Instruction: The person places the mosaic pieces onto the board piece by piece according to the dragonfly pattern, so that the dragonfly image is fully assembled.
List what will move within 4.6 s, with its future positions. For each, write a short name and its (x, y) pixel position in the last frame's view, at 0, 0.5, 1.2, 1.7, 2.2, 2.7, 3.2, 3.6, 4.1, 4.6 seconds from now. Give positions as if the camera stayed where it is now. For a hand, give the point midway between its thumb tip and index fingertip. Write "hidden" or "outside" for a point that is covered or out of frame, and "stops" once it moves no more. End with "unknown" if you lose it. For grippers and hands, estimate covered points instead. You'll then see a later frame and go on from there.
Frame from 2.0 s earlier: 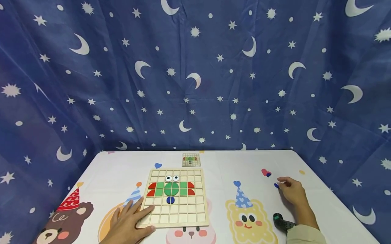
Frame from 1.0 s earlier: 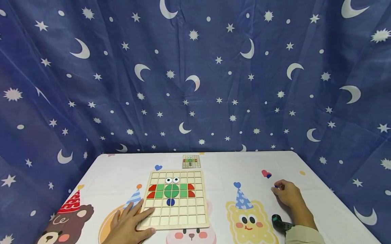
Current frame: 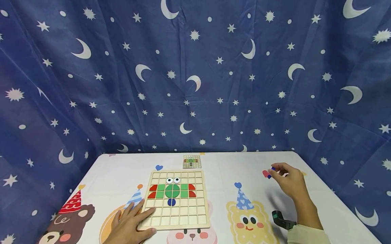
blue semicircle mosaic piece: (274, 169) (254, 167) (215, 182) (187, 192) (175, 203) (176, 209) (173, 211) stops
right hand: (270, 168) (251, 168) (210, 183) (182, 194) (172, 203) (172, 210) (173, 211) (176, 202) (209, 178) (246, 163)

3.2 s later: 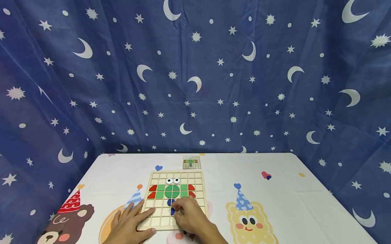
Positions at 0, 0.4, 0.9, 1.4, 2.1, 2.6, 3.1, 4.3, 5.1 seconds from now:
blue semicircle mosaic piece: (269, 177) (269, 177) (269, 177) (269, 177) (269, 177) (269, 177) (269, 175) (260, 165) (216, 183)
right hand: (173, 212) (177, 202) (209, 178) (246, 164) (269, 163) (270, 172) (269, 178) (258, 168) (214, 186)

